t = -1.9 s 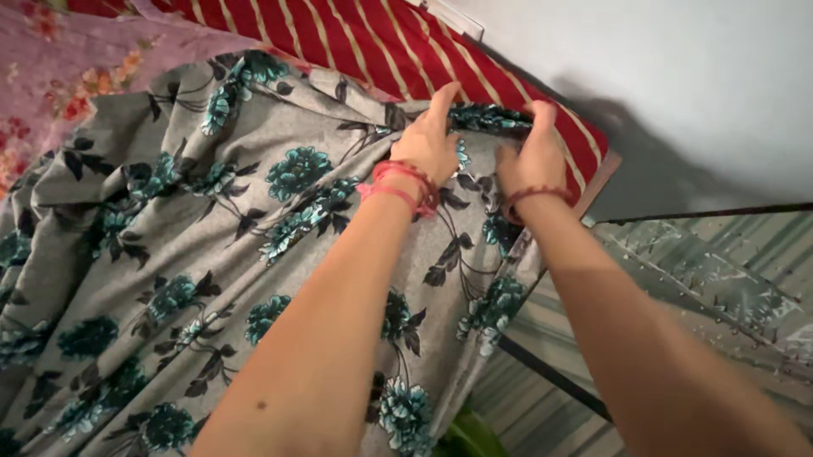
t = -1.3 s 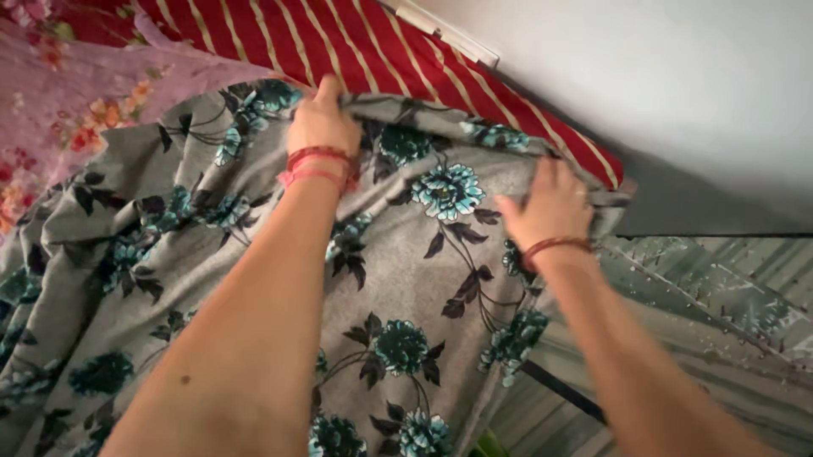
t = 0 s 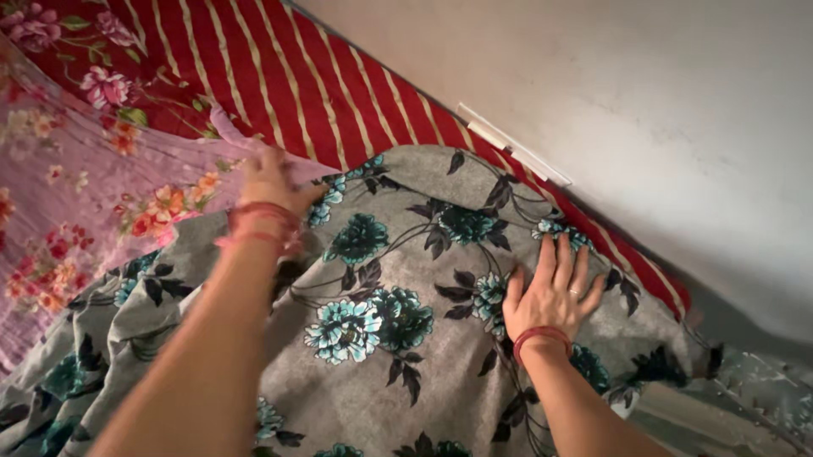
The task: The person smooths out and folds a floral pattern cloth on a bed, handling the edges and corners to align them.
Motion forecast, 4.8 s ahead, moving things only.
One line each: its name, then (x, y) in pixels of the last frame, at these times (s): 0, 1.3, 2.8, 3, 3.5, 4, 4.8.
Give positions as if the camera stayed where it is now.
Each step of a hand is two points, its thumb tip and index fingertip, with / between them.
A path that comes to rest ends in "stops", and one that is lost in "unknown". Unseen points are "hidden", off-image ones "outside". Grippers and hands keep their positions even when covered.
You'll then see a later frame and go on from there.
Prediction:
grey bedsheet with teal flowers: (368, 324) (392, 246) (352, 373) (351, 391) (340, 404) (343, 418) (357, 412)
left hand: (317, 193)/(282, 152) (334, 93)/(342, 64) (523, 339)/(485, 309) (648, 408)/(610, 370) (679, 394)/(668, 363) (663, 396)/(649, 375) (500, 355)/(461, 324)
right hand: (520, 271)/(551, 238) (517, 274)/(548, 239) (543, 279)/(556, 242) (575, 267)/(600, 228) (610, 230)/(611, 239) (572, 279)/(571, 260) (502, 337)/(486, 298)

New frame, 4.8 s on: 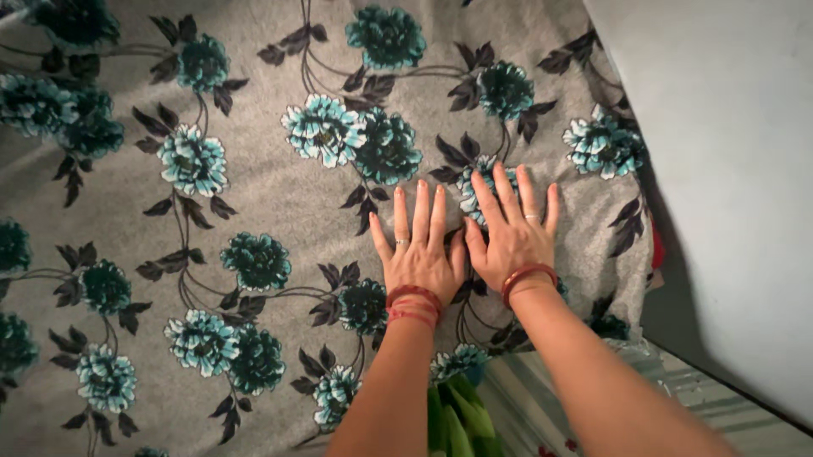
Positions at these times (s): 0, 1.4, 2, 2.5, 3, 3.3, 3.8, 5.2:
grey bedsheet with teal flowers: (299, 216) (280, 293) (289, 276) (275, 281) (264, 286) (234, 300) (256, 299) (288, 239)
left hand: (459, 239)/(438, 189) (428, 275)/(411, 235) (428, 275)/(413, 235) (420, 274)/(410, 235) (375, 266)/(352, 230) (220, 389)/(161, 398) (332, 279)/(284, 259) (333, 278)/(291, 258)
right hand: (470, 222)/(476, 177) (510, 258)/(521, 214) (537, 246)/(560, 205) (483, 238)/(498, 201) (420, 253)/(421, 215) (417, 253)/(420, 215) (420, 251)/(422, 213) (556, 214)/(584, 174)

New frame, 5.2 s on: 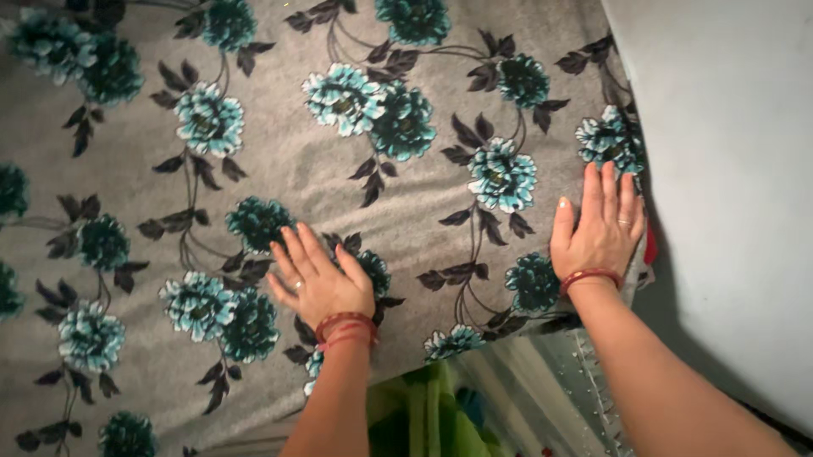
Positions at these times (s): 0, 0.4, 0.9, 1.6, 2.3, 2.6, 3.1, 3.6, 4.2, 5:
grey bedsheet with teal flowers: (299, 203) (323, 165) (355, 141) (396, 91) (399, 88) (378, 84) (360, 94) (435, 155) (435, 139) (387, 94)
left hand: (339, 248)/(299, 224) (396, 231)/(366, 187) (538, 190)/(535, 143) (599, 161)/(617, 159) (643, 153)/(646, 155) (606, 96)/(596, 97) (609, 47)/(606, 28) (584, 51)/(596, 27) (556, 73)/(570, 27) (576, 208)/(602, 161)
right hand: (564, 202)/(594, 165) (565, 203)/(595, 164) (568, 203)/(597, 168) (617, 229)/(630, 236) (624, 210)/(636, 210) (658, 242)/(639, 241) (671, 256)/(674, 247) (633, 233)/(657, 227) (608, 219)/(632, 214) (583, 226)/(623, 239)

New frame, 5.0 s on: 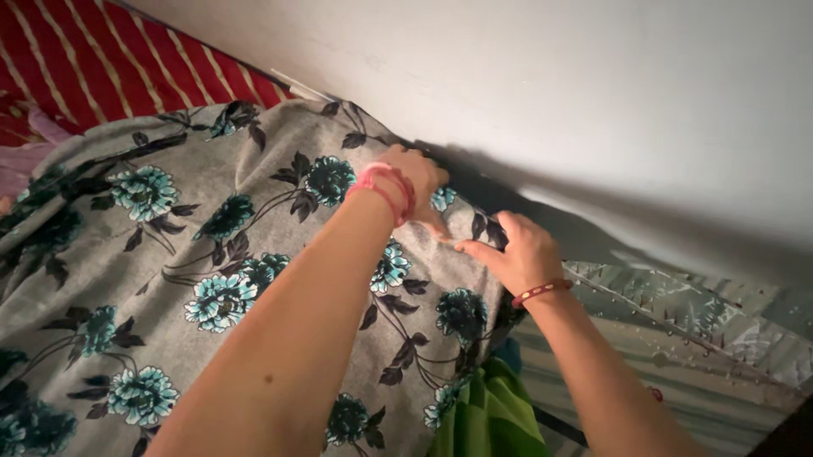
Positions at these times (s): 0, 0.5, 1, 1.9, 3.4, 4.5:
grey bedsheet with teal flowers: (241, 286) (225, 294) (207, 298) (261, 265) (171, 255) (190, 295)
left hand: (442, 241)/(438, 184) (449, 233)/(417, 196) (338, 167)/(329, 139) (212, 114)/(208, 97) (279, 83)/(251, 72) (305, 139)/(261, 116)
right hand: (460, 247)/(497, 229) (450, 237)/(460, 177) (416, 231)/(432, 188) (350, 195)/(371, 168) (384, 175)/(401, 143) (337, 194)/(327, 154)

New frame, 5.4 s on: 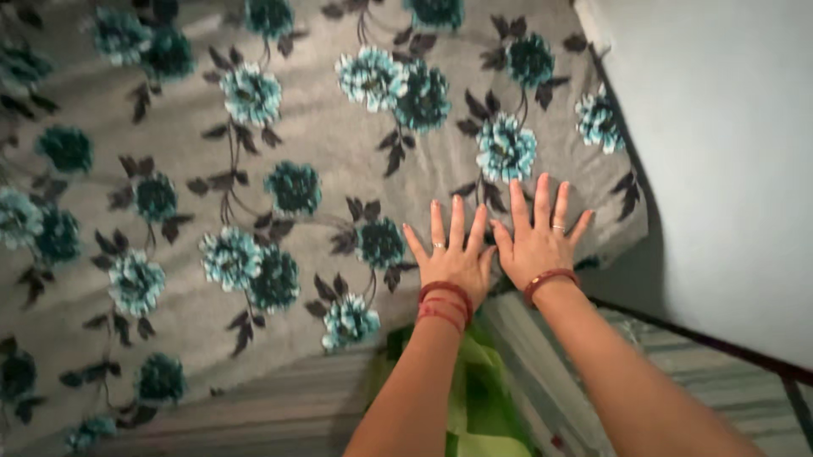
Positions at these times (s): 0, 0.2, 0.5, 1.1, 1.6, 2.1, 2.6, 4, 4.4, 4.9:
grey bedsheet with teal flowers: (292, 178) (302, 208) (315, 238) (321, 237) (334, 249) (344, 246) (347, 233) (239, 292) (161, 320) (161, 330)
left hand: (491, 248)/(482, 205) (489, 277)/(481, 233) (487, 299)/(481, 261) (442, 282)/(448, 274) (419, 294)/(438, 269) (422, 266)/(440, 232) (424, 273)/(435, 245) (248, 389)/(251, 386) (204, 381)/(217, 379) (197, 403)/(209, 394)
right hand: (497, 227)/(516, 183) (496, 257)/(513, 215) (504, 289)/(521, 245) (543, 254)/(530, 254) (565, 240)/(530, 238) (564, 218)/(534, 213) (669, 212)/(625, 205) (348, 332)/(345, 342) (249, 373)/(256, 377) (267, 373)/(272, 377)

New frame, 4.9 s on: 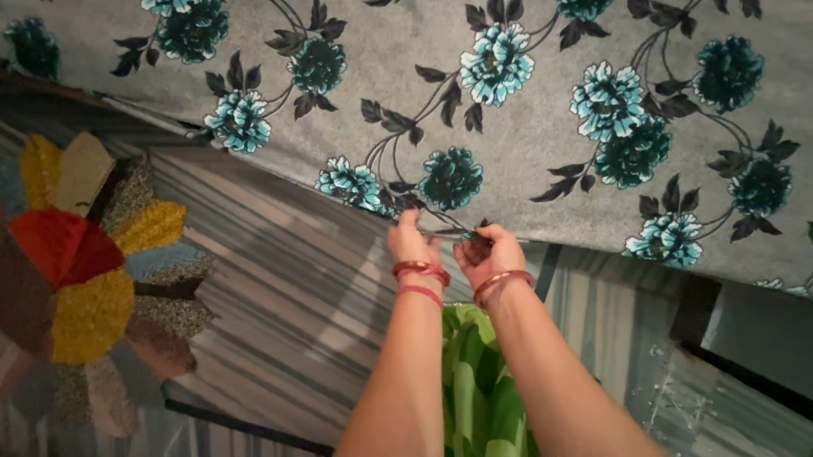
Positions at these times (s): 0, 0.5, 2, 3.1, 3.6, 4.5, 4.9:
grey bedsheet with teal flowers: (445, 121) (452, 94) (448, 93) (434, 76) (578, 123) outside outside
left hand: (410, 209)/(412, 209) (411, 181)/(418, 189) (396, 139)/(431, 144) (396, 114)/(365, 76) (567, 151)/(555, 112) outside outside/(811, 147)
right hand: (484, 227)/(485, 233) (497, 212)/(488, 214) (534, 176)/(504, 172) (431, 142)/(441, 86) (582, 194)/(595, 147) outside outside

